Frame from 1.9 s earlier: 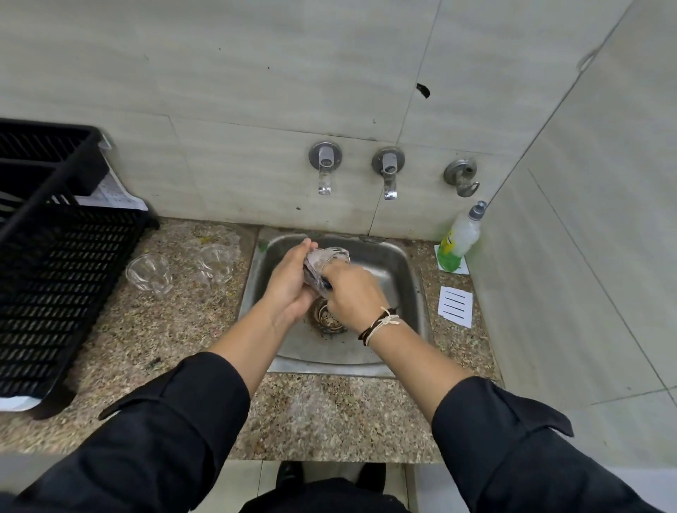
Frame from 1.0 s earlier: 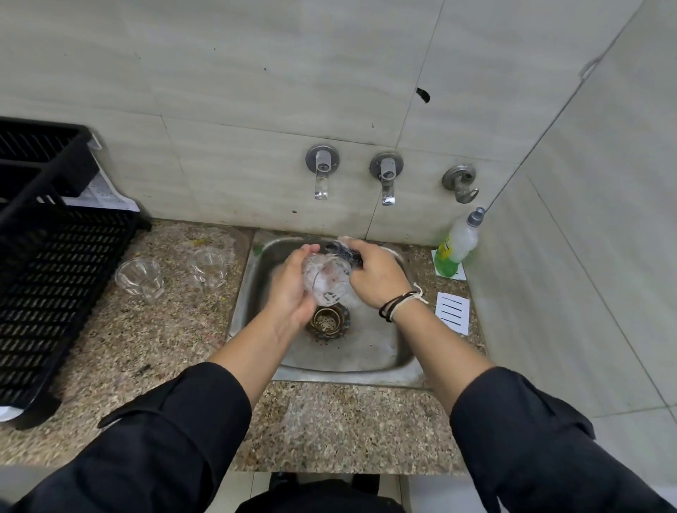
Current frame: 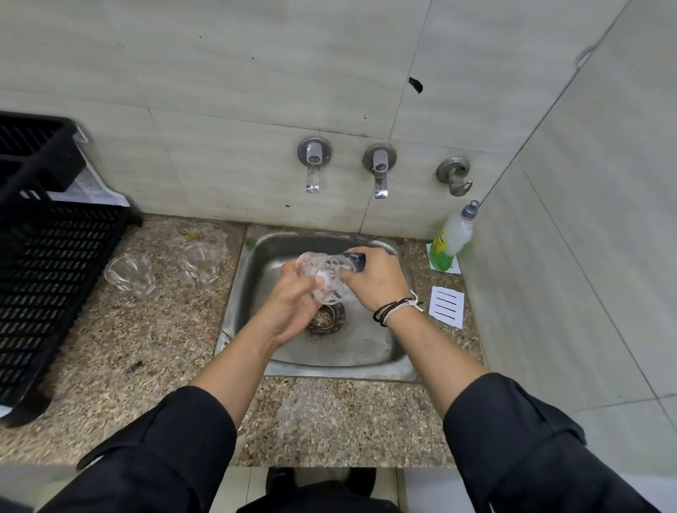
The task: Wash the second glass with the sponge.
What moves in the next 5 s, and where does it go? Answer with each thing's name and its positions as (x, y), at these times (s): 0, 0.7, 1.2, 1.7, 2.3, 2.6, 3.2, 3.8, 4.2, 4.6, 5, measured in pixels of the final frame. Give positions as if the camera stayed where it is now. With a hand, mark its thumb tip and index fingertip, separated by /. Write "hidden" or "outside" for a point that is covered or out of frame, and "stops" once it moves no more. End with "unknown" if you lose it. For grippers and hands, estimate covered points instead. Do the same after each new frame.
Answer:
clear glass cup: (320, 275) (325, 266) (323, 263) (319, 255) (327, 250) (315, 258) (323, 248) (309, 257) (323, 257) (310, 244) (299, 237)
dark scouring sponge: (351, 261) (336, 252) (330, 255) (326, 263) (350, 234) (325, 264) (345, 237) (319, 265) (336, 253) (337, 236) (333, 246)
left hand: (333, 280)/(331, 265) (332, 278)/(323, 260) (333, 267)/(322, 257) (332, 264)/(320, 253) (341, 256)/(315, 235) (319, 267)/(314, 250) (342, 258)/(312, 231) (322, 255)/(311, 254) (327, 264)/(317, 250) (311, 251)/(310, 235) (298, 251)/(299, 240)
right hand: (343, 271)/(343, 254) (342, 269)/(325, 242) (335, 264)/(320, 241) (331, 267)/(316, 249) (352, 255)/(341, 245) (329, 270)/(316, 251) (353, 256)/(343, 243) (335, 271)/(317, 250) (342, 263)/(338, 259) (332, 258)/(329, 244) (305, 258)/(317, 261)

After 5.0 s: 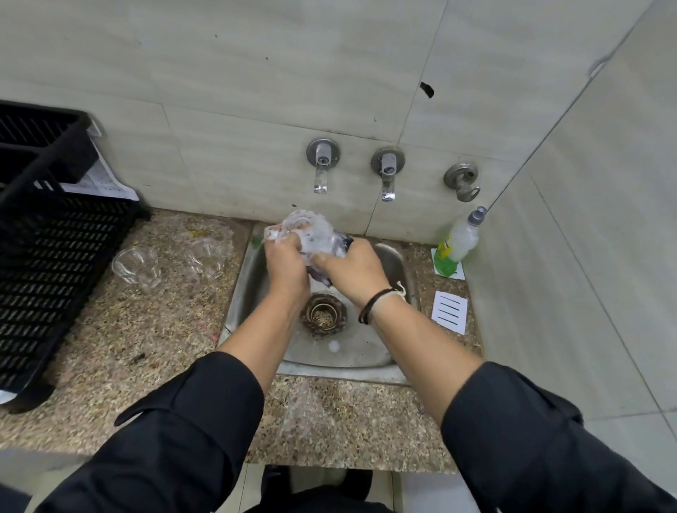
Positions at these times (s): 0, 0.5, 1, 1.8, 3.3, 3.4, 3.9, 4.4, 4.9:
clear glass cup: (306, 237) (325, 256) (333, 259) (326, 257) (332, 250) (332, 252) (329, 265) (353, 281) (331, 266)
dark scouring sponge: (338, 248) (343, 238) (345, 235) (338, 235) (360, 217) (352, 219) (342, 236) (355, 256) (367, 275)
left hand: (304, 250)/(306, 240) (317, 254)/(327, 231) (327, 250)/(314, 228) (322, 244)/(331, 234) (331, 272)/(333, 253) (331, 270)/(337, 256) (330, 271)/(344, 258) (334, 267)/(335, 265) (307, 270)/(311, 268)
right hand: (311, 258)/(323, 261) (342, 253)/(338, 246) (340, 246)/(339, 243) (334, 246)/(334, 246) (369, 218)/(356, 210) (363, 218)/(352, 210) (355, 247)/(342, 243) (353, 268)/(358, 278) (365, 253)/(351, 267)

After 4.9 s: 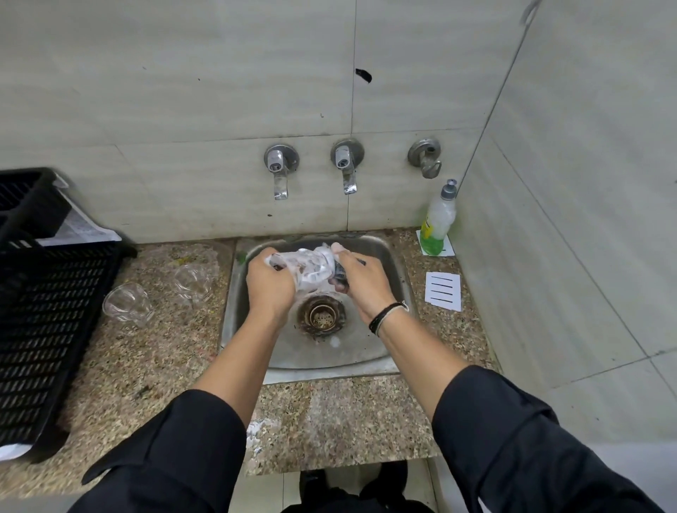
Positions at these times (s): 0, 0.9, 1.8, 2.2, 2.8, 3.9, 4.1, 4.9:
clear glass cup: (304, 269) (286, 260) (289, 258) (295, 262) (293, 259) (299, 263) stops
dark scouring sponge: (340, 271) (324, 249) (313, 244) (322, 267) (324, 259) (315, 247) (329, 246) (328, 245)
left hand: (281, 277)/(284, 274) (291, 253)/(292, 246) (286, 260)/(292, 248) (269, 262)/(269, 258) (269, 255)/(273, 250) (297, 263)/(269, 237) (310, 266)/(283, 243) (314, 269)/(288, 247)
right hand: (332, 249)/(323, 266) (321, 236)/(323, 248) (292, 227)/(289, 237) (296, 248)/(289, 271) (308, 226)/(302, 242) (315, 262)/(300, 247) (316, 268)/(307, 246) (321, 272)/(306, 243)

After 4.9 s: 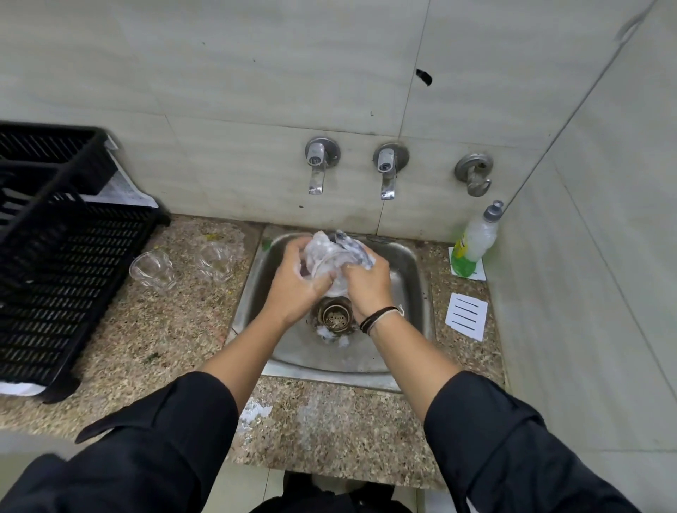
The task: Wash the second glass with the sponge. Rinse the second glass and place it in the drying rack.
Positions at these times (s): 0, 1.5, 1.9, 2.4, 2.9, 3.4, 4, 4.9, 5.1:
clear glass cup: (324, 260) (310, 274) (306, 280) (324, 265) (338, 269) (384, 281) (366, 254) (334, 251) (323, 257)
dark scouring sponge: (354, 250) (348, 258) (318, 269) (336, 266) (365, 286) (466, 309) hidden hidden hidden
left hand: (335, 272)/(313, 244) (304, 279)/(302, 274) (298, 261)/(313, 262) (318, 250)/(326, 256) (327, 239)/(330, 258) (385, 251)/(380, 260) (372, 230)/(367, 238) (338, 222)/(335, 231) (327, 228)/(327, 235)
right hand: (342, 276)/(332, 243) (348, 275)/(342, 269) (333, 284)/(323, 269) (326, 271)/(323, 271) (362, 299)/(357, 284) (477, 326)/(480, 327) (380, 162)/(403, 183) (379, 227)/(377, 217) (364, 227)/(358, 217)

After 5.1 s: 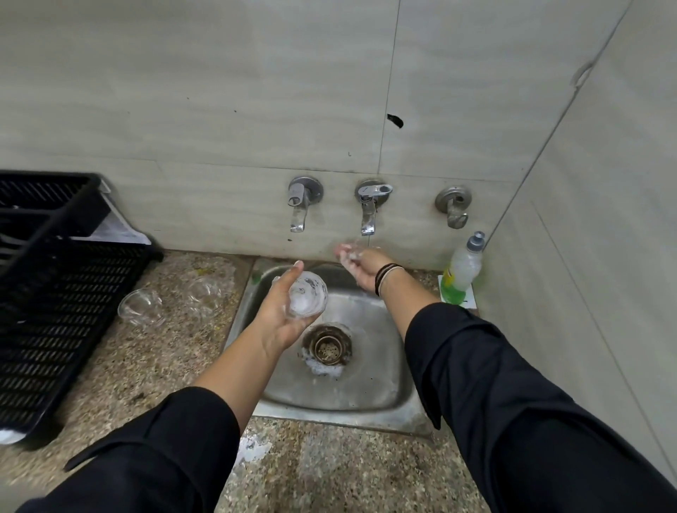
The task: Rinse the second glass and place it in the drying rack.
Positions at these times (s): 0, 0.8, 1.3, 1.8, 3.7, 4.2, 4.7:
clear glass cup: (305, 294) (291, 302) (287, 311) (298, 305) (360, 263) (361, 252) (363, 256)
left hand: (308, 265)/(309, 271) (296, 275)/(295, 280) (291, 283)/(289, 286) (301, 279)/(299, 284) unknown
right hand: (348, 261)/(343, 250) (337, 261)/(340, 257) (343, 267)/(334, 268) (347, 258)/(355, 250) (358, 264)/(359, 260) (367, 245)/(368, 244) (381, 251)/(380, 248)

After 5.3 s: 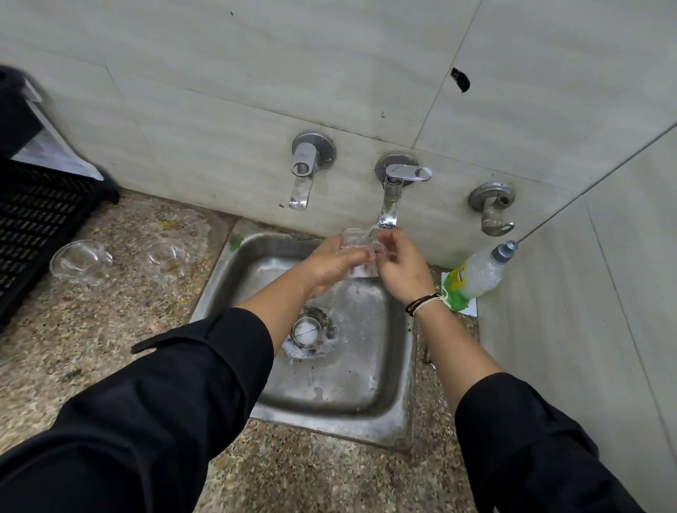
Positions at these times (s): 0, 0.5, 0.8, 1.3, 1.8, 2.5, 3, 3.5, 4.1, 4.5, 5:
clear glass cup: (362, 252) (363, 244) (362, 244) (361, 245) (367, 238) (370, 246) (358, 240) (361, 244) (349, 233) (357, 237) (356, 236)
left hand: (375, 262)/(371, 245) (369, 268)/(365, 239) (372, 270)/(369, 239) (372, 269)/(368, 238) (373, 259)/(372, 230) (379, 273)/(371, 233) (361, 230)/(369, 236) (377, 259)/(363, 228) (358, 266)/(355, 219) (364, 268)/(363, 225) (364, 268)/(362, 225)
right hand: (374, 252)/(375, 241) (374, 266)/(366, 236) (370, 274)/(358, 238) (367, 271)/(359, 237) (361, 256)/(367, 235) (362, 241)/(375, 234) (357, 257)/(374, 237) (360, 265)/(389, 228) (373, 281)/(352, 253) (364, 270)/(352, 250) (367, 270)/(356, 252)

